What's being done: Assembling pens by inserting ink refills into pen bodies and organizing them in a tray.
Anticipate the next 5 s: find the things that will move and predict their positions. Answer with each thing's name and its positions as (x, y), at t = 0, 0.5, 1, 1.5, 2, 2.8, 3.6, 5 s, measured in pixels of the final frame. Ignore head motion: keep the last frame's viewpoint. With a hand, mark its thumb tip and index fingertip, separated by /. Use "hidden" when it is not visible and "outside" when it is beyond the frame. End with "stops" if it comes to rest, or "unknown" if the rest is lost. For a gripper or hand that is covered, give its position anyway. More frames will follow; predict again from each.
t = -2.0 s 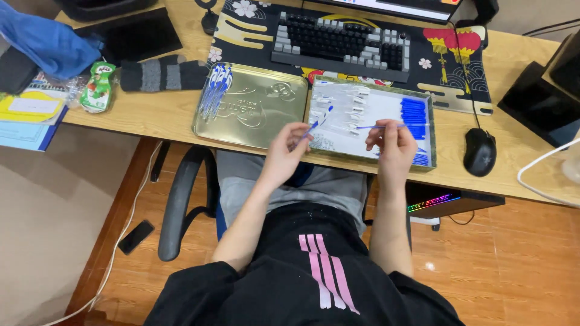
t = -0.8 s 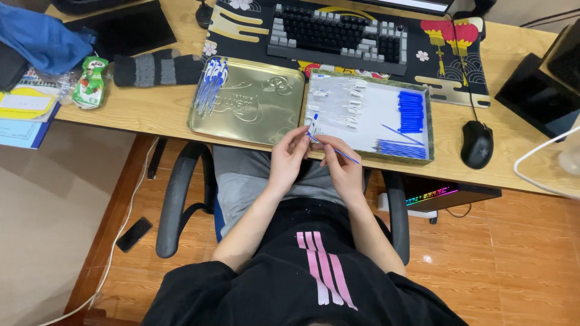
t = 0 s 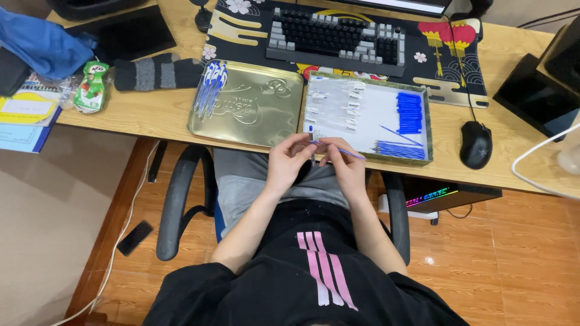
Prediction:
blue ink refill used as a poking tool: (341, 149) (351, 146) (346, 141) (351, 148) (370, 145) (406, 89) (410, 103) (363, 157)
clear pen barrel with white clip: (313, 145) (316, 147) (321, 152) (322, 152) (324, 156) (322, 156) (324, 156) (322, 148)
blue pen plunger: (311, 129) (318, 137) (334, 145) (332, 147) (342, 147) (404, 97) (407, 104) hidden
left hand: (314, 148)/(311, 135) (319, 152)/(315, 140) (327, 156)/(322, 145) (326, 157)/(322, 146) (330, 160)/(326, 149) (329, 158)/(331, 149) (329, 159)/(333, 149) (298, 135)/(298, 131)
right hand: (331, 145)/(320, 141) (346, 140)/(331, 145) (340, 145)/(328, 142) (329, 151)/(332, 144) (344, 145)/(346, 139) (404, 95)/(405, 91) (407, 104)/(408, 102) (340, 162)/(339, 152)

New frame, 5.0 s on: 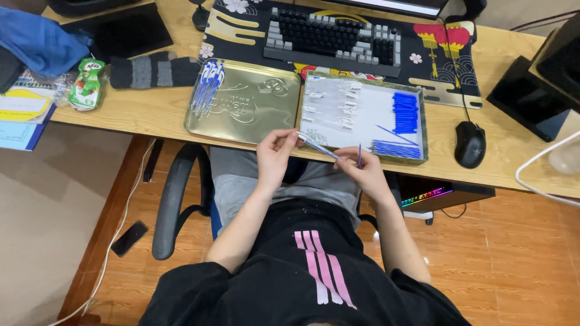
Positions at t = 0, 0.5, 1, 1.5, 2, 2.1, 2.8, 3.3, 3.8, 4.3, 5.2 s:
blue ink refill used as a poking tool: (360, 156) (367, 146) (373, 134) (349, 112) (331, 95) (331, 95) (349, 88) (358, 105) (326, 127) (343, 114) (423, 89)
clear pen barrel with white clip: (319, 148) (354, 140) (348, 126) (347, 77) (333, 102) (332, 101) hidden hidden hidden hidden hidden
blue ink refill: hidden hidden (338, 151) (343, 146) (342, 145) (341, 145) (333, 136) (326, 133) (336, 140) (325, 129) (400, 89)
left hand: (295, 134)/(295, 130) (322, 150)/(323, 144) (335, 163)/(335, 156) (332, 163)/(333, 157) (331, 162)/(333, 156) (331, 162)/(333, 156) (325, 155)/(327, 151) (320, 152)/(322, 148) (328, 158)/(329, 153) (319, 151)/(322, 147) (322, 151)/(325, 146)
right hand: (337, 161)/(336, 151) (342, 147)/(341, 139) (345, 133)/(345, 126) (350, 94)/(351, 82) (336, 102)/(334, 96) (333, 103)/(334, 97) (337, 93)/(337, 91) (331, 114)/(329, 112) (323, 139)/(322, 139) (328, 116)/(326, 132) (404, 98)/(404, 91)

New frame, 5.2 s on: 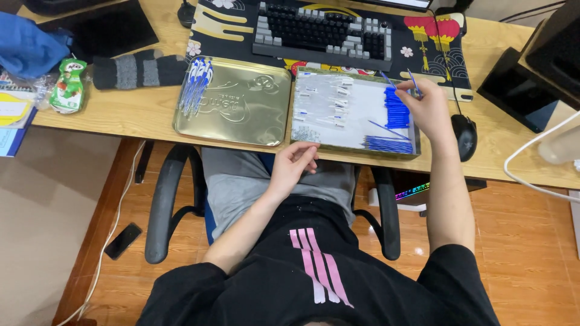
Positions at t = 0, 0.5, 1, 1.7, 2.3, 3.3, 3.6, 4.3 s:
blue ink refill used as a poking tool: (414, 84) (398, 128) (395, 125) (400, 119) (386, 132) (352, 139) (337, 153) (337, 146)
blue ink refill: (391, 84) (390, 138) hidden hidden hidden hidden hidden hidden
clear pen barrel with white clip: hidden hidden hidden hidden (265, 96) (302, 139) (305, 144) (308, 150)
blue pen plunger: hidden hidden hidden hidden (285, 73) (310, 125) (293, 124) (302, 139)
left hand: (314, 149)/(318, 144) (313, 148)/(318, 144) (312, 147)/(317, 145) (206, 102)/(197, 100) (255, 114)/(255, 111) (302, 143)/(307, 136) (304, 142)/(303, 133) (312, 150)/(305, 135)
right hand: (395, 93)/(395, 86) (390, 144)/(389, 141) (392, 135)/(392, 134) (389, 129)/(388, 128) (368, 131)/(360, 129) (345, 133)/(332, 131) (322, 144)/(312, 142) (322, 143)/(317, 142)

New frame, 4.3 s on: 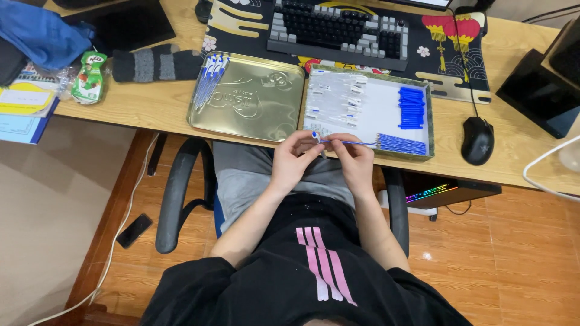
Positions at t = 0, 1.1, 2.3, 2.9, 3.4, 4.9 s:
blue ink refill used as a poking tool: (350, 143) (354, 148) (421, 132) (420, 86) (410, 87) (346, 166)
blue pen plunger: (314, 135) (332, 142) (382, 122) (411, 91) (410, 92) hidden
left hand: (324, 147)/(317, 131) (328, 151)/(319, 147) (332, 156)/(332, 145) (333, 157)/(335, 145) (333, 157)/(335, 146) (310, 139)/(311, 130)
right hand: (334, 140)/(329, 138) (329, 145)/(328, 139) (390, 117)/(388, 113) (414, 85)/(414, 81) (411, 93)/(410, 90) (329, 172)/(323, 165)

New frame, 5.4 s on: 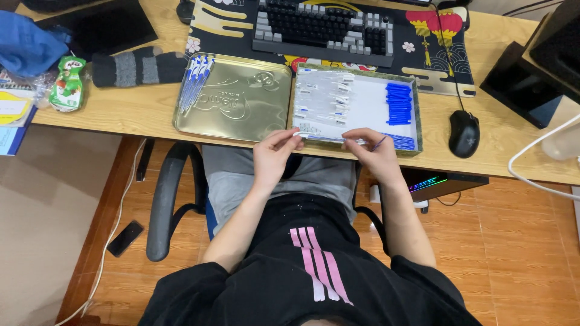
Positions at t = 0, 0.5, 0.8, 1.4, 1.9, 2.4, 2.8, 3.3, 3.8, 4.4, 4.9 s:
blue ink refill used as a poking tool: (378, 144) (359, 140) (370, 130) (409, 94) (352, 73) (335, 73) (354, 90) (372, 90) (312, 125) (313, 124) (330, 124)
clear pen barrel with white clip: (324, 139) (333, 128) (342, 114) (389, 70) (337, 77) (329, 76) hidden hidden hidden hidden hidden
blue ink refill: hidden hidden (324, 140) (318, 121) (311, 118) (310, 116) (311, 118) (308, 115) (299, 110) (301, 110) (305, 118)
left hand: (298, 137)/(297, 129) (313, 148)/(314, 140) (316, 153)/(318, 144) (309, 145)/(311, 137) (306, 142)/(309, 135) (305, 142)/(309, 135) (305, 142)/(308, 135) (302, 141)/(304, 134) (295, 137)/(299, 130) (296, 138)/(299, 131) (302, 140)/(303, 134)
right hand: (344, 143)/(343, 133) (328, 136)/(327, 132) (336, 121)/(338, 117) (384, 80)/(384, 72) (342, 77)/(341, 71) (330, 78)/(331, 79) (327, 87)/(314, 87) (335, 90)/(332, 86) (310, 131)/(309, 128) (313, 131)/(311, 128) (305, 121)/(296, 121)

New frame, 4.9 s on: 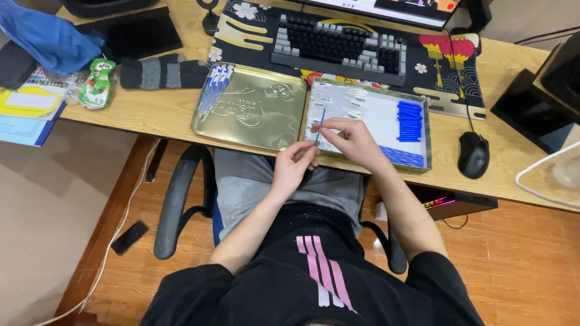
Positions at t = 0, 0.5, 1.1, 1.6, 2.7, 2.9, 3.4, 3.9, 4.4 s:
blue ink refill used as a poking tool: (344, 134) (381, 128) (405, 141) (411, 142) (386, 153) (384, 155) (366, 160) (360, 165) (369, 155)
blue ink refill: (320, 128) (367, 125) (398, 152) hidden hidden hidden hidden hidden hidden
clear pen with blue plunger: hidden hidden hidden hidden hidden hidden hidden (225, 89) (291, 115)
left hand: (315, 149)/(316, 143) (317, 152)/(321, 145) (323, 156)/(327, 149) (317, 151)/(319, 140) (222, 116)/(215, 110) (222, 114)/(216, 107) (220, 110)/(214, 108) (220, 109)/(216, 108) (277, 129)/(275, 128)
right hand: (320, 130)/(312, 129) (371, 129)/(368, 124) (402, 157)/(404, 157) (400, 152)/(402, 149) (373, 161)/(368, 155) (368, 160)/(365, 156) (352, 167)/(346, 161) (342, 170)/(336, 167) (346, 156)/(338, 146)

